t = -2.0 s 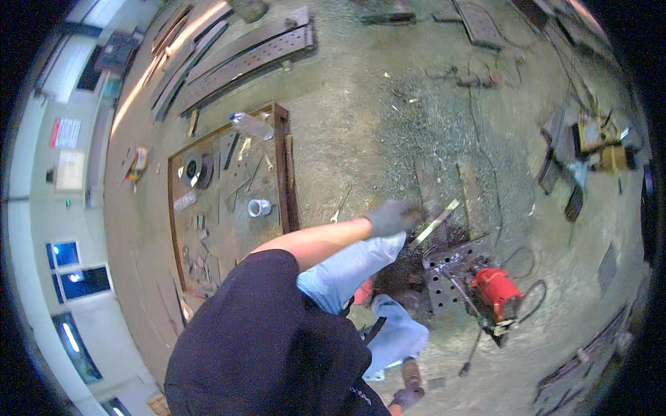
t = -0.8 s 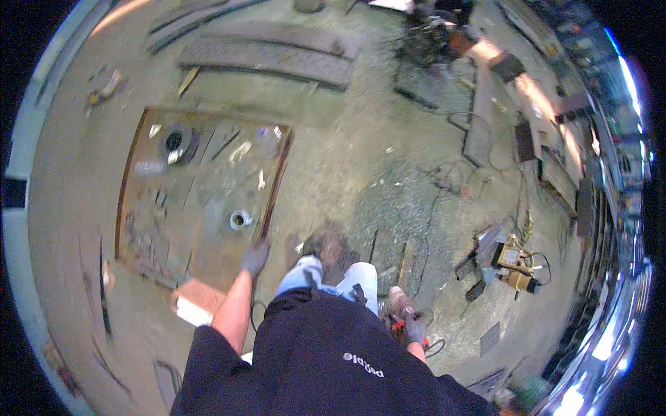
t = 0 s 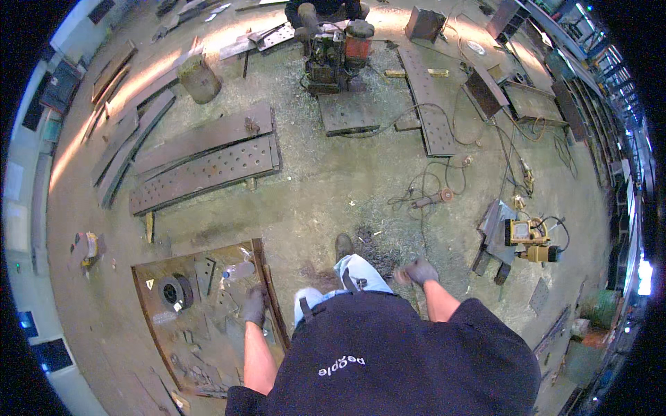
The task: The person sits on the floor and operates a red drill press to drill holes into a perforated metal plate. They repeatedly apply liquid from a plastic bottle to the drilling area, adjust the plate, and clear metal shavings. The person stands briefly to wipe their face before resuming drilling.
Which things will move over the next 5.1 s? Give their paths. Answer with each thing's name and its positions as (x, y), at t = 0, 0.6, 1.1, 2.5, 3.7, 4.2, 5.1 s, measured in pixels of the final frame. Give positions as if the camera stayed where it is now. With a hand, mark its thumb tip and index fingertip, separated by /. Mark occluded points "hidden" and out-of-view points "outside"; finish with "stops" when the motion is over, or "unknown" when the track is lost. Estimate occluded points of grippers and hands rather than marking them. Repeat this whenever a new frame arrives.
brown-stained plastic bottle: (404, 276) (302, 117) (224, 101) (231, 26) (198, 14) (181, 25) (149, 42)
small dark bottle cap: hidden (324, 116) hidden outside (195, 13) hidden hidden
left hand: (259, 288)/(264, 292) (268, 288)/(272, 299) (231, 124)/(219, 109) (237, 47)/(232, 47) (204, 10)/(194, 15) (189, 21)/(176, 26) (162, 35)/(162, 34)
right hand: (408, 266)/(417, 266) (308, 114)/(323, 114) (222, 78)/(236, 80) (233, 4)/(232, 1) (197, 7)/(199, 11) (180, 26)/(181, 31) (213, 49)/(218, 55)

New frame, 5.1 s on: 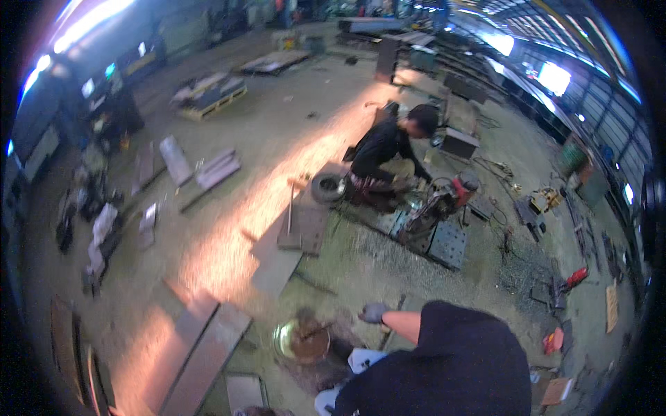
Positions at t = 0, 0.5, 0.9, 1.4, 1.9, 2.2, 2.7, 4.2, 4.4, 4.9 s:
brown-stained plastic bottle: (260, 412) (229, 351) (216, 374) (226, 382) (270, 354) (279, 339) (280, 327) (273, 331) stops
left hand: (266, 381)/(246, 378) (246, 343)/(233, 332) (219, 369)/(210, 359) (206, 372)/(220, 370) (283, 363)/(268, 344) (293, 346)/(279, 330) (289, 334)/(281, 320) (283, 336)/(274, 325) (264, 331)/(270, 330) (285, 339)/(272, 327)
right hand: (351, 313)/(359, 312) (384, 335)/(388, 338) (380, 391)/(383, 399) (338, 364)/(345, 365) (324, 361)/(334, 355) (318, 347)/(322, 335) (311, 342)/(312, 332) (309, 330)/(312, 328) (314, 335)/(317, 334) (325, 334)/(327, 332)

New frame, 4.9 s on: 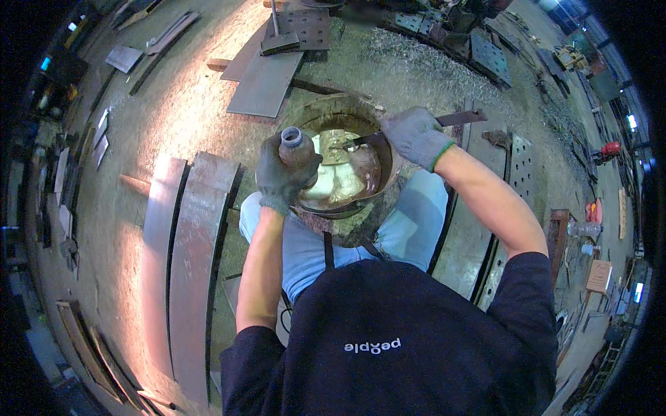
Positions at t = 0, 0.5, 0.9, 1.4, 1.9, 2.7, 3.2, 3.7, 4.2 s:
brown-stained plastic bottle: (297, 151) (297, 148) (295, 150) (293, 149) (296, 153) (288, 160) (304, 152) (318, 144) (321, 142)
long-handled metal ladle: (385, 135) (385, 142) (393, 139) (382, 143) (381, 143) (372, 153) (402, 161) (404, 158) (407, 153)
left hand: (317, 157)/(288, 138) (316, 156)/(284, 135) (316, 157)/(285, 137) (312, 153)/(289, 138) (315, 158)/(290, 138) (311, 164)/(287, 147) (322, 161)/(295, 137) (337, 157)/(308, 138) (335, 156)/(309, 135)
right hand: (396, 134)/(398, 132) (386, 144)/(388, 140) (412, 138)/(413, 135) (390, 149)/(392, 147) (370, 154)/(370, 150) (420, 169)/(420, 170) (447, 204)/(441, 196) (461, 213)/(456, 199) (470, 212)/(466, 195)

